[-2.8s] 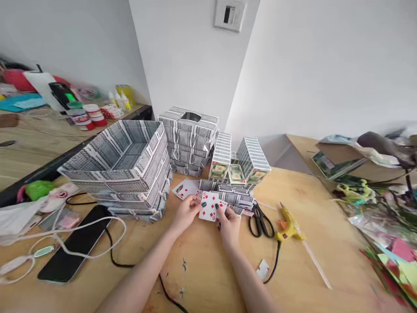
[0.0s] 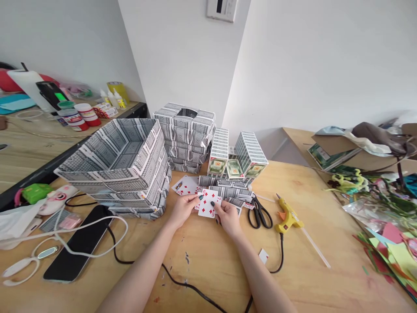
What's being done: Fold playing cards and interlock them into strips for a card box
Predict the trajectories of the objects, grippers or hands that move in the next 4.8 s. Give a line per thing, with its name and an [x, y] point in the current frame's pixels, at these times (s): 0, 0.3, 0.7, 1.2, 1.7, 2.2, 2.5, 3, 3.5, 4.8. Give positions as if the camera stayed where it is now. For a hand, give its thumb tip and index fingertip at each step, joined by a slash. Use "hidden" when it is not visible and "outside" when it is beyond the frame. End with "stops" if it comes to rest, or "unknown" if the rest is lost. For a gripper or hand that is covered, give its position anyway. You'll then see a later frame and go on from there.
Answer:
left hand: [202, 199]/[205, 198] [200, 199]/[203, 199] [200, 202]/[205, 201] [199, 203]/[203, 202] [201, 206]/[205, 202] [205, 205]/[203, 204] [206, 205]/[202, 206] [205, 202]/[200, 208] [201, 200]/[197, 212] [206, 203]/[196, 214]
right hand: [214, 203]/[216, 213] [214, 203]/[218, 214] [215, 203]/[217, 214] [214, 205]/[216, 215] [212, 207]/[213, 216] [212, 207]/[214, 218] [213, 207]/[215, 218] [212, 207]/[218, 219] [209, 210]/[217, 221] [213, 206]/[217, 217]

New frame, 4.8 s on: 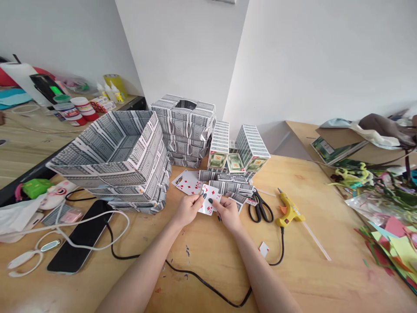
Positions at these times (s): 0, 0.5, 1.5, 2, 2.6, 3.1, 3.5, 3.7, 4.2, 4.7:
left hand: [205, 198]/[196, 209] [203, 195]/[198, 204] [201, 196]/[196, 207] [205, 202]/[204, 209] [207, 205]/[206, 211] [207, 204]/[207, 210] [209, 206]/[212, 208] [209, 206]/[212, 209] [205, 201]/[202, 211] [205, 201]/[205, 210]
right hand: [213, 200]/[217, 211] [212, 201]/[212, 209] [214, 200]/[207, 199] [218, 200]/[215, 205] [219, 199]/[219, 188] [220, 198]/[217, 192] [223, 198]/[218, 194] [223, 198]/[220, 195] [217, 199]/[212, 197] [217, 200]/[214, 196]

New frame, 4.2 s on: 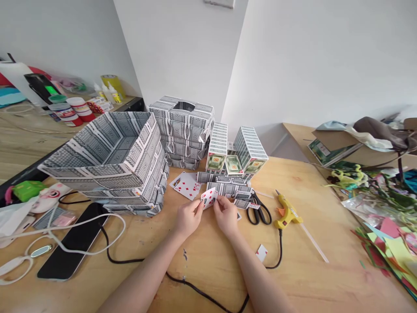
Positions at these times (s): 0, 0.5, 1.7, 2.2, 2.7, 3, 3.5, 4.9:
pair of red diamond playing cards: [208, 198] [208, 196] [208, 202] [208, 203] [199, 210] [197, 210] [199, 206] [206, 207]
left hand: [203, 203]/[200, 213] [204, 204]/[203, 212] [204, 202]/[205, 208] [205, 204]/[204, 210] [209, 203]/[211, 200] [205, 201]/[208, 199] stops
right hand: [215, 201]/[211, 199] [215, 202]/[212, 198] [217, 199]/[214, 204] [216, 199]/[216, 207] [207, 206]/[202, 208] [204, 212]/[198, 211] [205, 207]/[200, 205] [214, 202]/[212, 201]

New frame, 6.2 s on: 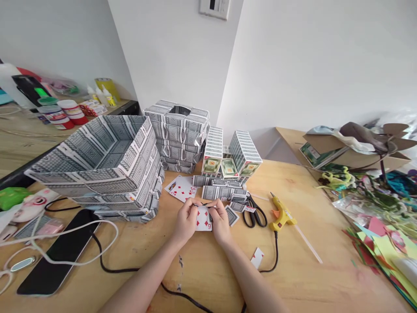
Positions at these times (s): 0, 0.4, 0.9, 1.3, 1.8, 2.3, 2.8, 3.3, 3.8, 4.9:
pair of red diamond playing cards: [203, 217] [202, 219] [198, 219] [199, 215] [197, 216] [200, 215] [199, 216] [200, 210] [205, 206] [207, 204]
left hand: [196, 208]/[200, 208] [196, 208]/[198, 210] [194, 207]/[199, 208] [200, 203]/[201, 201] [198, 200]/[202, 204] [199, 207]/[202, 208] [198, 204]/[200, 208] [195, 202]/[199, 199] [201, 208]/[204, 202] [202, 208]/[203, 205]
right hand: [210, 208]/[209, 209] [211, 204]/[209, 213] [207, 205]/[207, 217] [206, 207]/[202, 214] [205, 207]/[201, 210] [203, 208]/[202, 212] [207, 213]/[199, 209] [207, 206]/[203, 207] [210, 207]/[209, 209] [209, 210]/[207, 208]

